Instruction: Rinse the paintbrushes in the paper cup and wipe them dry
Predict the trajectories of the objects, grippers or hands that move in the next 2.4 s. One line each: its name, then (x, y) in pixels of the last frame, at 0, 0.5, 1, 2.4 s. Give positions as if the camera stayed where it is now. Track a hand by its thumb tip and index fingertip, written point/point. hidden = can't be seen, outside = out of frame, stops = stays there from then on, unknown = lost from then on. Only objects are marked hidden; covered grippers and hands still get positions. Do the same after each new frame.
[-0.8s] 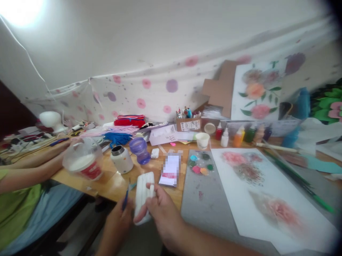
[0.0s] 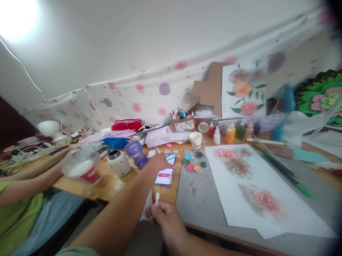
white power bank with cable: (148, 205) (147, 200) (142, 200) (139, 212)
smartphone: (165, 171) (167, 168) (157, 163) (132, 179)
thin blue pen-like tool: (170, 159) (164, 159) (147, 149) (116, 167)
left hand: (167, 162)/(164, 159) (168, 161)/(166, 161) (154, 154)/(156, 154) (133, 172)/(129, 174)
right hand: (149, 202)/(148, 216) (149, 202)/(148, 215) (156, 188)/(149, 201) (139, 203)/(141, 214)

